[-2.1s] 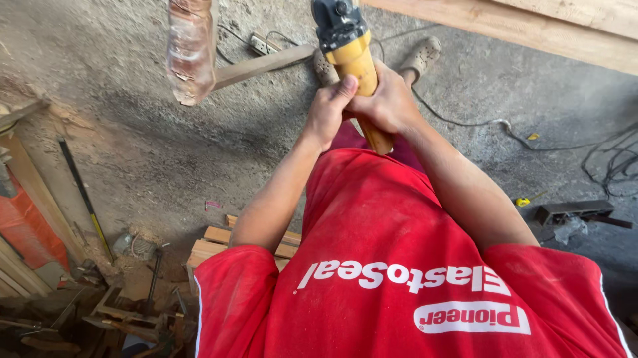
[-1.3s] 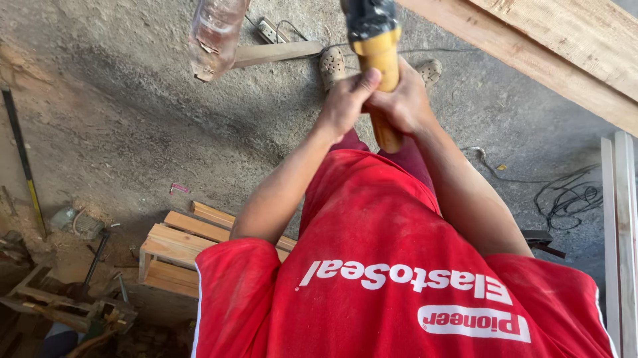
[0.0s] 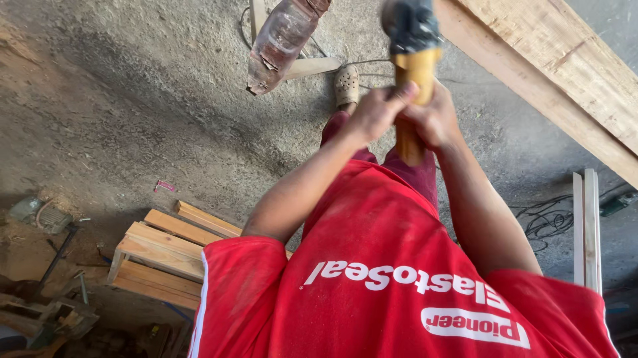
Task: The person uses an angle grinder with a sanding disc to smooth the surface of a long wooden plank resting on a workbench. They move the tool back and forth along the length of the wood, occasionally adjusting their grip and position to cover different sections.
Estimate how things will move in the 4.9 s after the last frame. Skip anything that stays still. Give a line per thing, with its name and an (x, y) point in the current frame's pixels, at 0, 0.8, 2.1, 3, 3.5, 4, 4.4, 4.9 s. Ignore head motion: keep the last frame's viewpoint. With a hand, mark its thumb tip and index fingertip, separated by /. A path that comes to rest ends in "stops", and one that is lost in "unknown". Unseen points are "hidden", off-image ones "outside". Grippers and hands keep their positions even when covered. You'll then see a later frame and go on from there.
yellow and black corded angle grinder: (415, 70) (398, 53) (382, 48) (509, 126) (523, 108) (570, 151) (587, 168) (577, 166)
left hand: (411, 88)/(412, 102) (391, 73)/(401, 81) (375, 47)/(386, 60) (511, 138)/(492, 143) (468, 184)/(494, 179) (355, 158)/(351, 140) (379, 149)/(378, 142) (310, 159)/(302, 156)
right hand: (400, 104)/(403, 82) (382, 92)/(388, 69) (368, 72)/(374, 49) (493, 145)/(497, 128) (512, 125)/(497, 104) (604, 127)/(580, 124) (627, 143)/(613, 139) (587, 172)/(589, 141)

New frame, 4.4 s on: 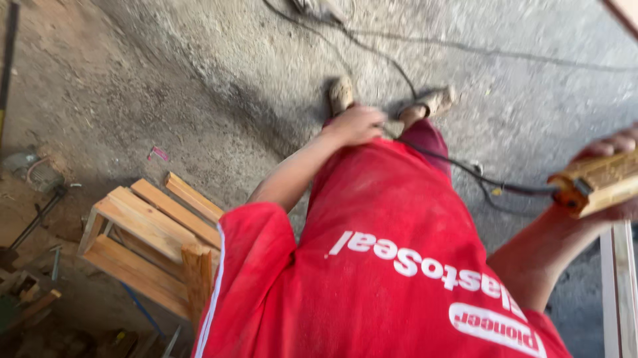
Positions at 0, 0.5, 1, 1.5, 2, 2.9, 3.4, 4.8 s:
yellow and black corded angle grinder: (604, 181) (596, 172) (564, 124) (539, 109) (451, 97) (503, 142) (525, 157) (550, 230)
left hand: (383, 134)/(383, 127) (310, 138)/(301, 135) (457, 190)/(506, 166) (460, 181)/(494, 155) (448, 112)/(435, 115) (498, 149)/(476, 160) (521, 166)/(495, 172) (539, 231)/(510, 223)
right hand: outside/(637, 152) (607, 178)/(614, 147) (532, 141)/(537, 109) (504, 131)/(507, 105) (428, 122)/(443, 102) (489, 157)/(494, 141) (512, 173)/(522, 153) (556, 244)/(557, 229)

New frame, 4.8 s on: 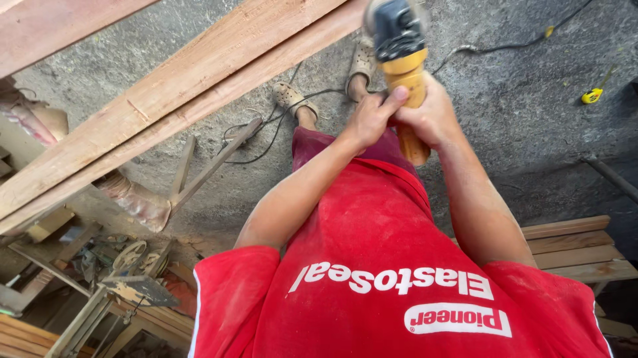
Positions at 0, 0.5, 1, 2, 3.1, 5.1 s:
yellow and black corded angle grinder: (405, 74) (420, 67) (406, 81) (349, 75) (401, 61) (315, 80)
left hand: (399, 90)/(401, 99) (410, 82)/(415, 92) (401, 99)/(401, 103) (200, 37)/(175, 26) (197, 35)/(173, 21) unknown
right hand: (390, 104)/(394, 75) (403, 98)/(408, 70) (390, 114)/(396, 87) (335, 107)/(346, 79) (385, 90)/(392, 60) (315, 113)/(319, 85)

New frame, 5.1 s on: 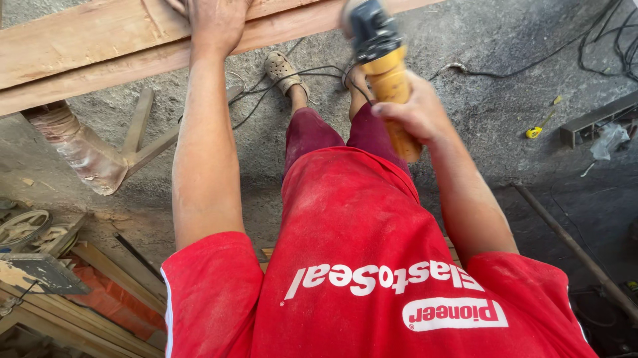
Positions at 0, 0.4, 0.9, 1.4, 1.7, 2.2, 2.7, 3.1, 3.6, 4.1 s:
yellow and black corded angle grinder: (387, 76) (409, 71) (441, 64) (386, 72) (451, 63) (467, 65) (508, 61) (469, 72) (496, 72) (393, 78)
right hand: (379, 109)/(384, 82) (395, 104)/(399, 80) (422, 94)/(428, 72) (377, 108)/(384, 82) (436, 93)/(440, 70) (448, 96)/(453, 67) (487, 82)/(489, 61) (452, 99)/(458, 72) (477, 92)/(480, 72) (383, 113)/(386, 87)

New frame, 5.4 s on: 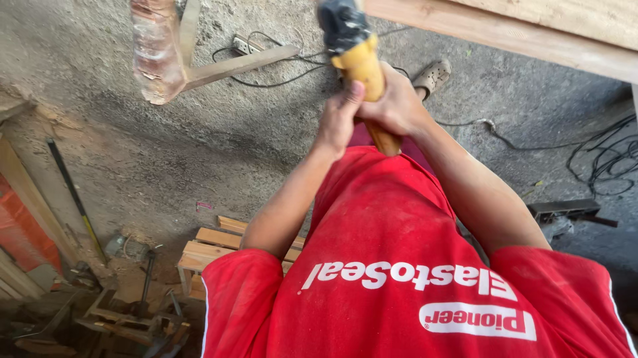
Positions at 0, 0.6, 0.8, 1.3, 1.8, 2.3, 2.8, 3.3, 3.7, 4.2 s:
yellow and black corded angle grinder: (360, 70) (489, 102) (512, 113) (467, 95) (509, 102) (474, 93) (524, 103) (538, 118) (533, 108) (591, 137)
left hand: (355, 82)/(375, 85) (485, 114)/(480, 124) (508, 125)/(493, 135) (462, 108)/(465, 114) (503, 115)/(491, 126) (467, 108)/(466, 112) (520, 118)/(506, 128) (532, 130)/(519, 139) (531, 119)/(517, 125) (587, 145)/(562, 152)
right hand: (352, 104)/(361, 74) (471, 126)/(479, 107) (491, 134)/(497, 115) (452, 120)/(459, 98) (489, 125)/(495, 102) (467, 123)/(473, 98) (507, 128)/(512, 106) (522, 140)/(528, 120) (519, 130)/(526, 107) (585, 152)/(588, 134)

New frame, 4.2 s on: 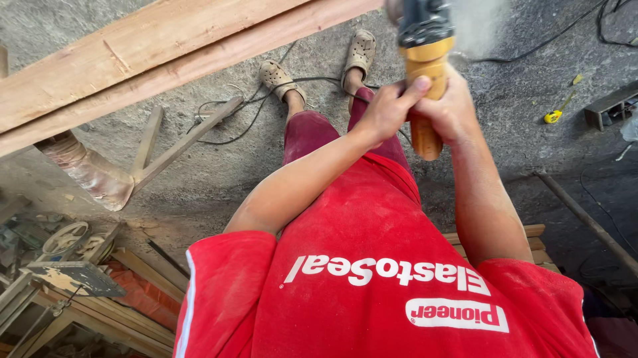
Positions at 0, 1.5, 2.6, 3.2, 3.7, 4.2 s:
yellow and black corded angle grinder: (426, 68) (309, 97) (200, 139) (176, 137) (284, 110) (327, 87)
left hand: (424, 80)/(430, 89) (309, 111)/(333, 100) (199, 157)/(228, 136) (179, 156)/(216, 136) (247, 129)/(255, 130) (204, 1)/outside
right hand: (412, 96)/(417, 68) (301, 133)/(299, 104) (216, 165)/(214, 138) (184, 171)/(184, 145) (284, 147)/(284, 119) (314, 125)/(320, 91)

